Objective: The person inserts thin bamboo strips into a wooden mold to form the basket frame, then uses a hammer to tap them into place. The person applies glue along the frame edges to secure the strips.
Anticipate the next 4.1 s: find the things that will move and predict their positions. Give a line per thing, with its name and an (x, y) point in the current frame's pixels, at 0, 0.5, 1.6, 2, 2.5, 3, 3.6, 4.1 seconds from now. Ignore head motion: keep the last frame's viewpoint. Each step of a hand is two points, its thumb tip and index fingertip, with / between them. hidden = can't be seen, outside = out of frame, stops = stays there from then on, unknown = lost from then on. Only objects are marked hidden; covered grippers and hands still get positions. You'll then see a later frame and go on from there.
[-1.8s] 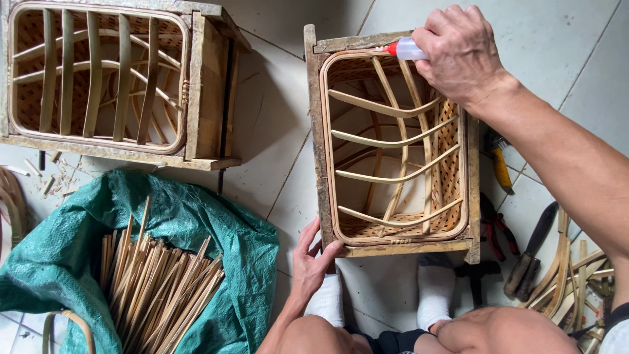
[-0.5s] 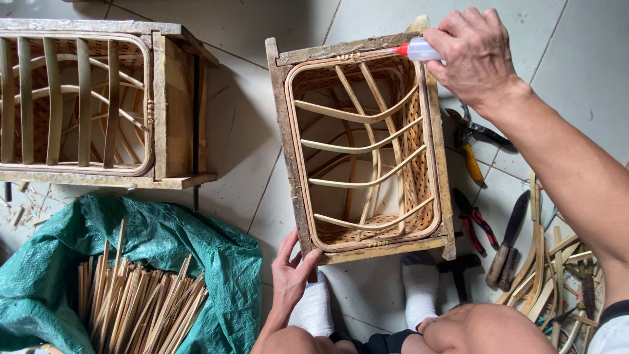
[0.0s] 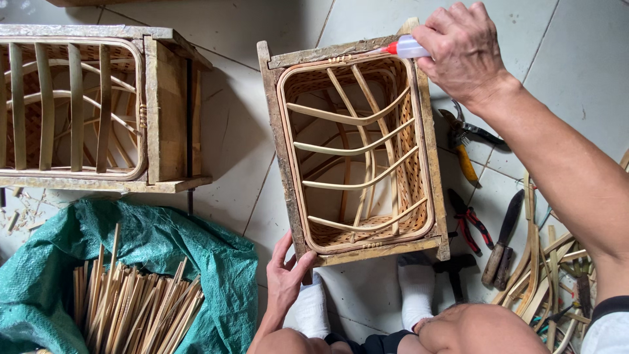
small glue bottle with red cap: (410, 46) (419, 44) (441, 90) (438, 52) (433, 50) (455, 132) (435, 153) (441, 195)
right hand: (419, 46)/(423, 42) (427, 55)/(435, 43) (439, 101)/(441, 101) (445, 61)/(452, 49) (449, 53)/(448, 44) (452, 136)/(452, 139) (441, 150)/(432, 162) (447, 194)/(438, 204)

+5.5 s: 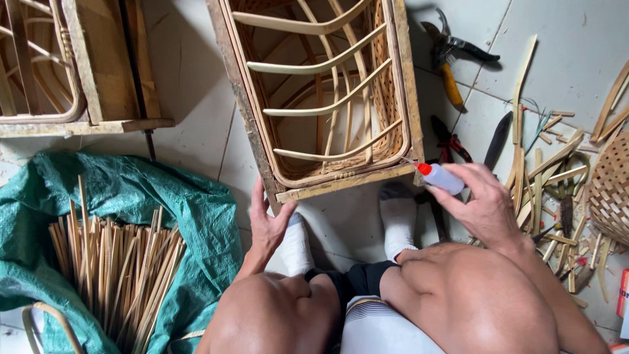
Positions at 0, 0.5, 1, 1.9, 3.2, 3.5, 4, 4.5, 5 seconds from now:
small glue bottle with red cap: (442, 178) (429, 170) (430, 168) (398, 168) (333, 176) (310, 137) (248, 126) (232, 64) (227, 62)
left hand: (294, 201)/(263, 169) (296, 203)/(260, 172) (292, 201)/(259, 167) (274, 177)/(252, 154) (264, 176)/(250, 155) stops
right hand: (435, 190)/(445, 169) (438, 182)/(436, 157) (439, 182)/(436, 154) (405, 180)/(402, 155) (347, 186)/(337, 166) (323, 140)/(308, 122) (258, 110)/(236, 111) (230, 45)/(221, 53) (230, 44)/(213, 42)

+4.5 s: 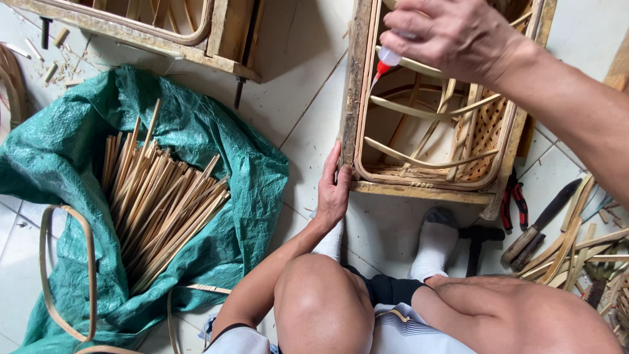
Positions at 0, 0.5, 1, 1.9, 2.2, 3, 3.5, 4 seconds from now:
small glue bottle with red cap: (391, 53) (385, 50) outside outside (538, 104) (526, 44) outside outside
left hand: (348, 167)/(338, 143) (349, 166)/(339, 141) (353, 170)/(341, 143) (366, 185)/(338, 142) (365, 192)/(338, 137) (365, 192)/(334, 138) (371, 196)/(339, 139) (375, 196)/(339, 137)
right hand: (398, 36)/(388, 40) (396, 34)/(384, 27) outside (550, 11)/outside (548, 102)/(523, 108) (537, 38)/(516, 54) outside outside

